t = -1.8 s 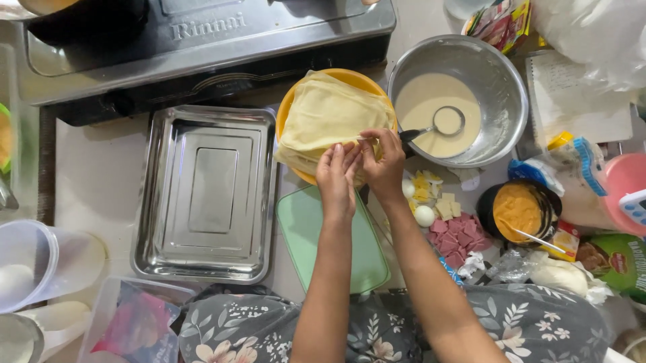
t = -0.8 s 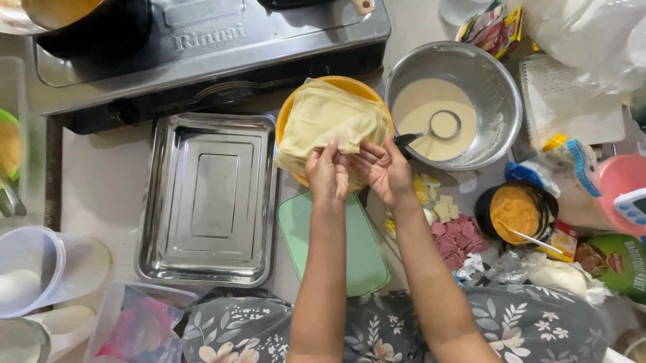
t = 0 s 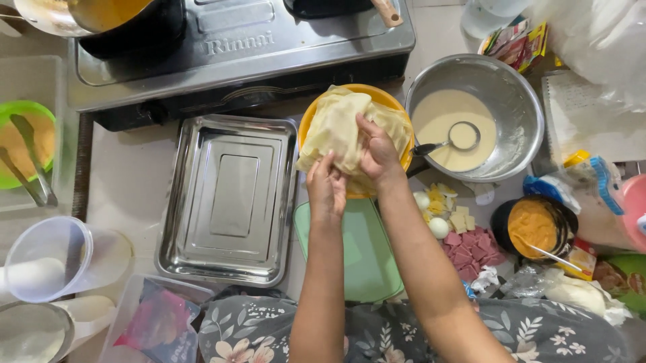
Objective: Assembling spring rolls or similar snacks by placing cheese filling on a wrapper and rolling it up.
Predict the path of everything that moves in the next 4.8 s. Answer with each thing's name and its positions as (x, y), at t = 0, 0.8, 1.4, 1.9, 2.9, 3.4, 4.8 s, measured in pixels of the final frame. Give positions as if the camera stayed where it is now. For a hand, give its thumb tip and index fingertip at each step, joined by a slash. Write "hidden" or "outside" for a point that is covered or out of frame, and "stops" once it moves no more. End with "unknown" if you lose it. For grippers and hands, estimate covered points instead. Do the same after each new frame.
thin pale square wrapper: (336, 131) (360, 224) (374, 266) (344, 229) (363, 251) (349, 227) (349, 240)
left hand: (332, 149)/(332, 148) (332, 229)/(330, 209) (350, 276)/(326, 260) (325, 257)/(315, 253) (328, 263)/(325, 261) (321, 253)/(318, 252) (327, 225)/(325, 221)
right hand: (356, 111)/(345, 109) (384, 220)/(370, 209) (381, 267)/(382, 256) (349, 274)/(348, 262) (399, 241)/(404, 232) (387, 242)/(391, 233) (355, 207)/(356, 201)

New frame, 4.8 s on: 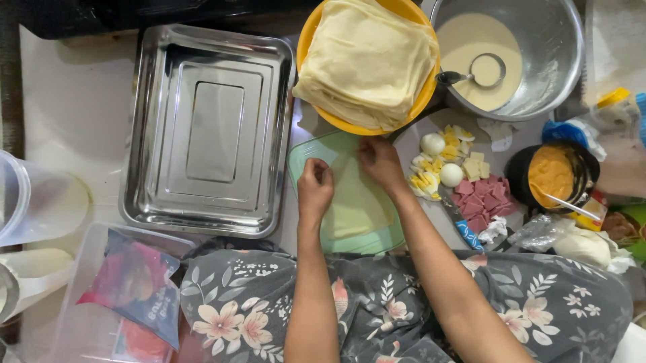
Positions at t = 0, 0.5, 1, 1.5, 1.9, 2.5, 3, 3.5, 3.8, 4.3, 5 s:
left hand: (328, 172)/(325, 167) (315, 174)/(309, 161) (317, 178)/(317, 167) (329, 219)/(325, 212) (331, 235)/(311, 227) (342, 233)/(331, 238) (331, 222)/(326, 223) (331, 215)/(325, 204) (322, 221)/(318, 213) (331, 207)/(328, 205) (333, 230)/(320, 224)
right hand: (360, 152)/(360, 146) (363, 149)/(358, 143) (377, 171)/(375, 160) (394, 228)/(391, 221) (402, 240)/(410, 226) (398, 231)/(402, 224) (355, 239)/(357, 231) (341, 235)/(342, 230) (360, 243)/(359, 241) (376, 247)/(373, 243) (385, 237)/(383, 234)

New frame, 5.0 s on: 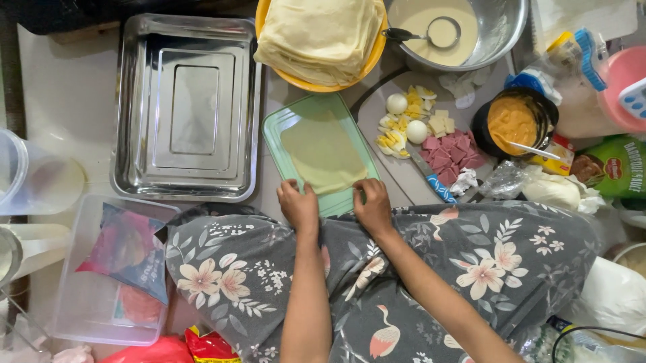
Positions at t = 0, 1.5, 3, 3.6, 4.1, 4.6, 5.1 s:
small pink ham piece: hidden hidden (418, 172) (415, 176) (420, 174) (443, 160) hidden
left hand: (308, 188)/(296, 183) (391, 186)/(398, 179) (416, 171)/(414, 166) (413, 174)/(411, 170) (416, 174)/(416, 168) (439, 165)/(443, 157) (385, 175)/(389, 165)
right hand: (357, 191)/(355, 187) (459, 153)/(472, 145) (454, 141)/(466, 135) (461, 174)/(454, 165) (460, 141)/(469, 130) (466, 153)/(470, 146) (436, 146)/(445, 143)

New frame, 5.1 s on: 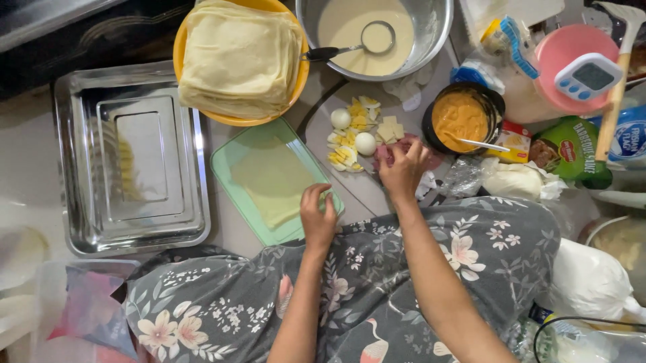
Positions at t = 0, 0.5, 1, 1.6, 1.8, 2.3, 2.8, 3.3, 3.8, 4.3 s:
small pink ham square: hidden hidden hidden hidden hidden (307, 182) (277, 198) (281, 198) (283, 194) (283, 194)
left hand: (329, 195)/(331, 186) (273, 229)/(268, 217) (268, 214)/(264, 203) (273, 214)/(269, 203) (273, 213)/(269, 202) (259, 211)/(255, 204) (262, 213)/(258, 205) (265, 215)/(258, 208) (269, 212)/(263, 203) (284, 205)/(285, 197)
right hand: (381, 155)/(389, 151) (379, 155)/(385, 147) (376, 157)/(377, 155) (374, 159)/(380, 146) (377, 155)/(382, 148) (302, 181)/(306, 179) (289, 187)/(278, 184) (280, 202)/(278, 193) (297, 183)/(292, 174) (389, 146)/(393, 138)

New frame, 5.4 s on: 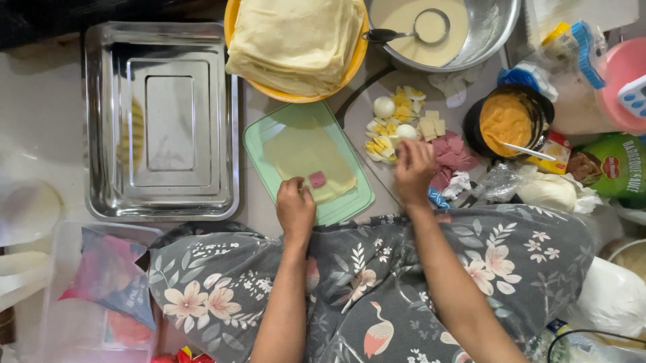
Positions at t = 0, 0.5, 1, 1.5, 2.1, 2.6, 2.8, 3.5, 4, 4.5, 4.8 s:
small pale cheese square: (403, 147) (315, 177) stops
left hand: (305, 189)/(303, 181) (303, 190)/(300, 181) (316, 190)/(309, 178) (315, 189)/(309, 179) (314, 190)/(309, 179) (351, 183)/(349, 175) (368, 168)/(362, 159) (373, 166)/(367, 151) (371, 160)/(365, 151) (375, 158)/(367, 147) (371, 156)/(366, 145)
right hand: (399, 146)/(398, 143) (319, 184)/(317, 181) (324, 184)/(321, 176) (378, 171)/(383, 165) (372, 166)/(379, 161) (376, 165)/(380, 160) (377, 163)/(380, 158) (380, 158)/(379, 156) stops

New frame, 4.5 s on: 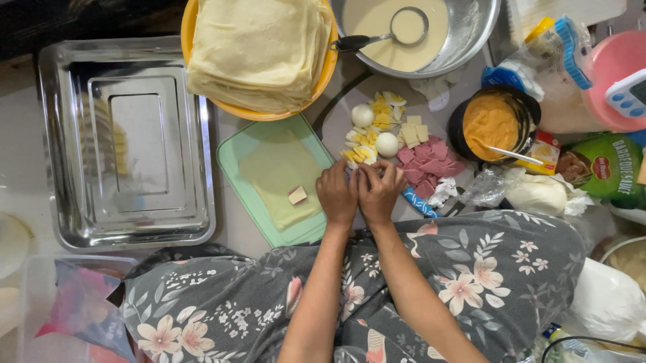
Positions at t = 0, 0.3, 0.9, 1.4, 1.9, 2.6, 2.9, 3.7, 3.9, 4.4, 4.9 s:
boiled egg sliver: (352, 165) (352, 165) (350, 167) (363, 178) (368, 183) (372, 180) (361, 184) (296, 183) (297, 184) (292, 184) (284, 188)
left hand: (355, 170)/(345, 160) (351, 169)/(344, 158) (344, 170)/(338, 159) (351, 172)/(344, 162) (354, 185)/(357, 177) (342, 190)/(343, 181) (298, 205)/(294, 192) (283, 208)/(273, 188) (282, 207)/(273, 187) (278, 206)/(272, 186) (276, 205)/(270, 188)
right hand: (361, 170)/(360, 168) (361, 171)/(360, 168) (358, 171)/(361, 170) (372, 190)/(375, 187) (374, 193)/(377, 185) (377, 189)/(381, 182) (367, 192)/(370, 185) (299, 188)/(300, 180) (301, 188)/(301, 179) (296, 186)/(293, 177) (294, 188)/(280, 183)

